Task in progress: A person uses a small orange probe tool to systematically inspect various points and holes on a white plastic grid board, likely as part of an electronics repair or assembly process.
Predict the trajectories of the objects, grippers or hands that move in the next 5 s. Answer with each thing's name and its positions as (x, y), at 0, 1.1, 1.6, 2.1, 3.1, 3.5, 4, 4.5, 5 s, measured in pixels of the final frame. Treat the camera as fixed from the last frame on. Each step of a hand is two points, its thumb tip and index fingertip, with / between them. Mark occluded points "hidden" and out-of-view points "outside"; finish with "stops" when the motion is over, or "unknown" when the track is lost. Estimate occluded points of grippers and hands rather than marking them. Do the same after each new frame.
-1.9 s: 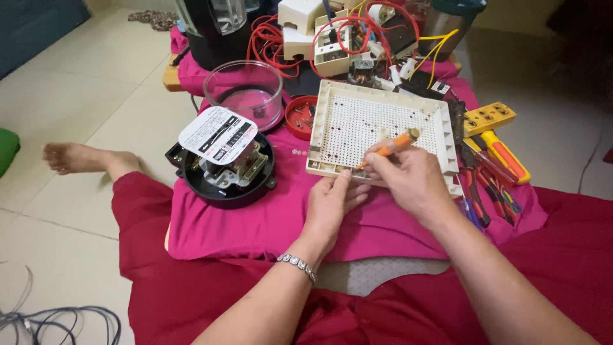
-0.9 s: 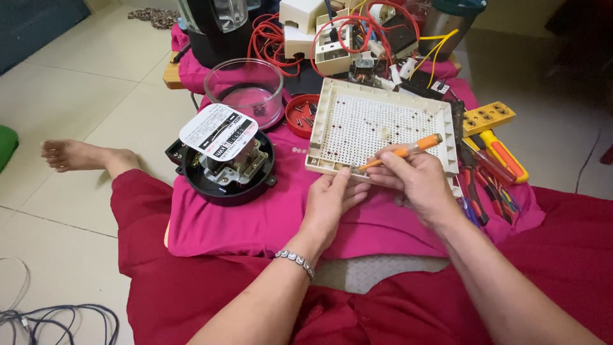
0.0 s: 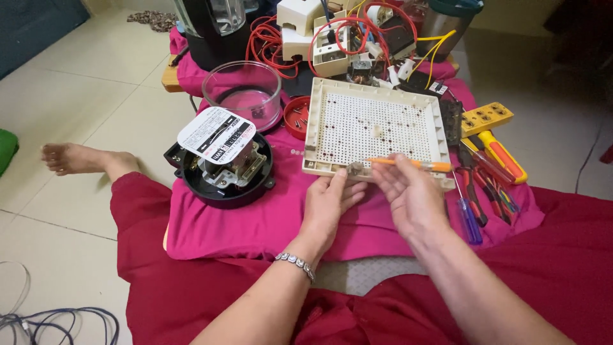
small orange probe screwdriver: (410, 164) (419, 154) (401, 159) (414, 153) (408, 153) (395, 158) (402, 167) (413, 165) (420, 154)
left hand: (341, 169)/(350, 174) (340, 170)/(343, 168) (342, 171)/(344, 169) (341, 169)/(343, 167) (344, 170)/(349, 172) (343, 171)/(346, 169) (342, 171)/(346, 172) (344, 172)/(347, 171) (340, 167)/(338, 168)
right hand: (403, 153)/(393, 156) (409, 146)/(401, 149) (381, 156)/(379, 155) (402, 145)/(393, 148) (397, 143)/(389, 146) (375, 164)/(371, 163) (393, 161)/(385, 165) (408, 155)/(398, 159) (405, 149)/(403, 154)

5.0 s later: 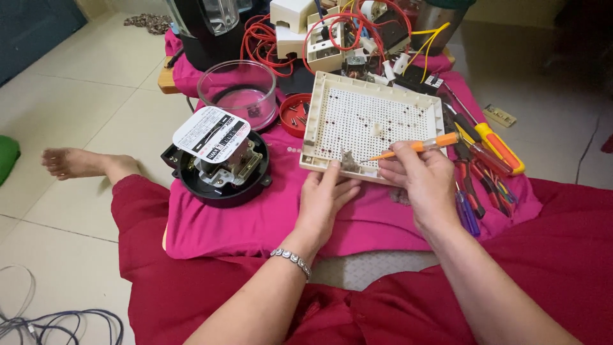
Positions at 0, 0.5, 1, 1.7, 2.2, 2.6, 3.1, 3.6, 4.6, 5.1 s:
white perforated plastic grid board: (374, 128) (368, 124) (368, 123) (348, 120) (351, 119) (351, 120) (354, 120) (360, 129) (364, 128) (367, 126)
small orange probe screwdriver: (415, 148) (399, 156) (399, 164) (392, 172) (386, 162) (387, 165) (391, 168) (411, 156) (380, 163) (368, 153)
left hand: (335, 163)/(334, 164) (336, 162)/(336, 162) (335, 163)/(339, 166) (332, 163)/(336, 165) (333, 164)/(335, 167) (332, 164)/(336, 169) (332, 164)/(335, 169) (323, 159)/(330, 167) (306, 154)/(329, 161) (319, 157)/(331, 164)
right hand: (399, 143)/(398, 148) (376, 160)/(375, 157) (386, 157)/(380, 162) (377, 163)/(371, 166) (369, 162)/(367, 159) (370, 159)/(368, 161) (378, 161)/(376, 169) (409, 144)/(400, 148) (359, 166)/(358, 159) (354, 162)/(354, 163)

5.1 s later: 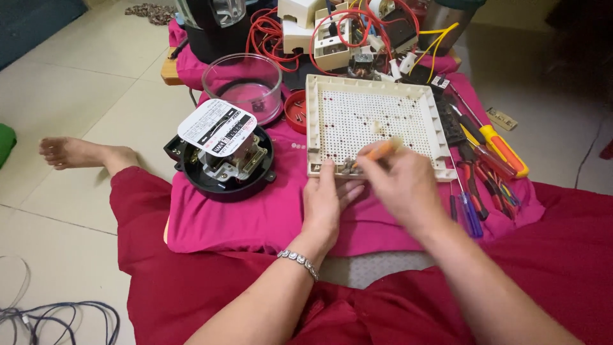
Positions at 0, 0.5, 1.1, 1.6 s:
small orange probe screwdriver: (376, 153) (387, 136) (358, 128) (368, 131)
right hand: (362, 162)/(362, 163) (373, 148)/(371, 152) (348, 146)/(350, 150) (358, 147)/(359, 148)

